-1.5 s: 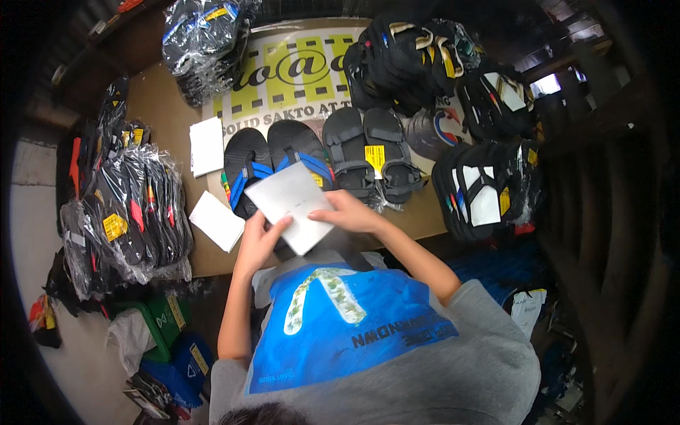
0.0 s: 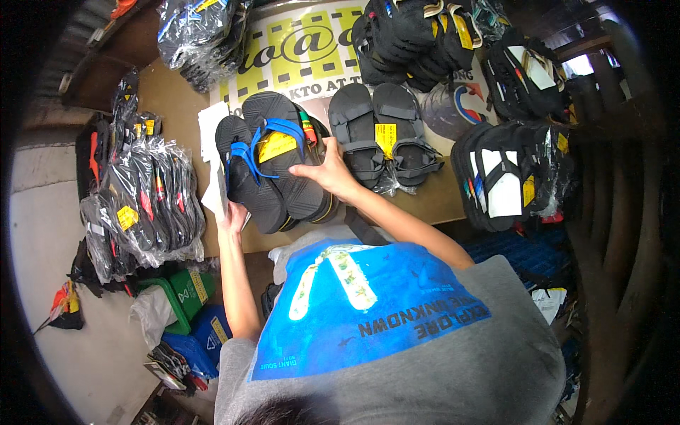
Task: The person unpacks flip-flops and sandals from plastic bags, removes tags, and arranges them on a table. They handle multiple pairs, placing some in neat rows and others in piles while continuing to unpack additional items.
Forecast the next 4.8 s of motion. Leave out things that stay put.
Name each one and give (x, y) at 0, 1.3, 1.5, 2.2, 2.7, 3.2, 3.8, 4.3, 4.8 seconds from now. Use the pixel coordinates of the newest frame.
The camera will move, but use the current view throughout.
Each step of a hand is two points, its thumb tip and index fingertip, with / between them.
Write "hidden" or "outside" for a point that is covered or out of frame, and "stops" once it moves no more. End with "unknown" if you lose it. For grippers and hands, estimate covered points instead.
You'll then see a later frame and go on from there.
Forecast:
white paper slip: (215, 189) (271, 172) (279, 176) (277, 168) (241, 188) (271, 188) (505, 90) (527, 61) (534, 61)
pair of olive-strap black flip-flops: hidden (284, 168) (284, 168) (288, 167) (258, 191) (308, 187) (508, 79) (529, 69) (535, 70)
stack of blue-strap black flip-flops: (273, 159) (377, 110) stops
left hand: (224, 187)/(233, 176) (274, 189)/(276, 180) (255, 177)/(252, 165) (243, 180)/(253, 177) (255, 195)/(265, 185) (288, 189)/(304, 182) (397, 95)/(417, 92) (288, 172)/(300, 164) (225, 221)/(223, 221)
right hand: (293, 173)/(320, 143) (284, 178)/(282, 180) (299, 183)/(307, 175) (281, 164)/(291, 156) (273, 189)/(279, 168) (350, 169)/(353, 145) (531, 87)/(531, 75) (540, 61)/(542, 57) (548, 124)/(550, 117)

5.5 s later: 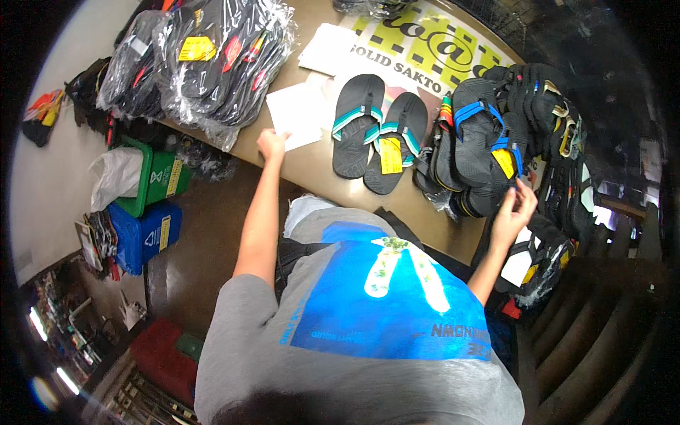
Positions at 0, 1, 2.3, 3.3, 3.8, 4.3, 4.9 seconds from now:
white paper slip: (296, 114) (426, 42) (451, 152) (535, 102) (555, 118) (503, 47) (501, 62)
stack of flip-flops with blue-and-white straps: hidden hidden (537, 108) (537, 108) (520, 100) (532, 111) (533, 109)
left hand: (290, 134)/(276, 135) (416, 66)/(424, 67) (433, 149)/(430, 154) (515, 99)/(513, 107) (538, 116)/(531, 116) (493, 55)/(495, 66) (491, 76)/(489, 79)
right hand: (514, 191)/(519, 182) (565, 164)/(545, 162) (548, 173)/(558, 163) (564, 129)/(566, 125) (553, 140)/(544, 138) (564, 147)/(556, 142) (558, 146)/(548, 139)

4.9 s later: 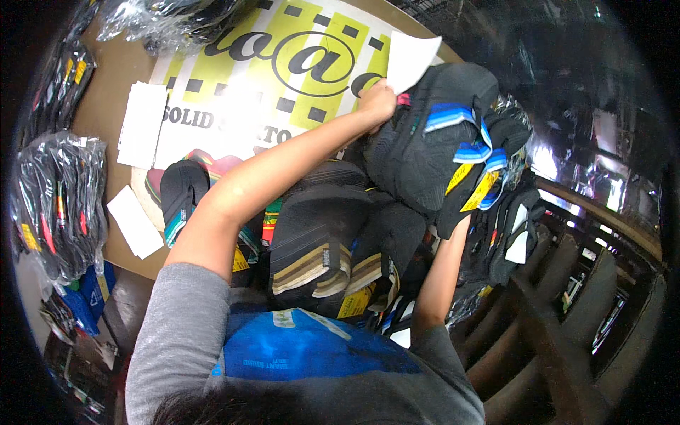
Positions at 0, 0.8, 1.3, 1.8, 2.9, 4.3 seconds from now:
white paper slip: (410, 60) (419, 21) (297, 34) (186, 80) (183, 80) outside
stack of flip-flops with blue-and-white straps: (452, 138) (473, 115) (317, 40) (335, 41) (335, 41) (364, 50)
left hand: (388, 87)/(388, 88) (415, 33)/(406, 39) (228, 16)/(237, 25) (169, 126)/(179, 119) (180, 133)/(193, 118) (286, 27)/(303, 21)
right hand: (487, 177)/(474, 162) (520, 148)/(500, 125) (399, 61)/(370, 55) (428, 147)/(428, 139) (412, 116)/(404, 109) (435, 57)/(407, 51)

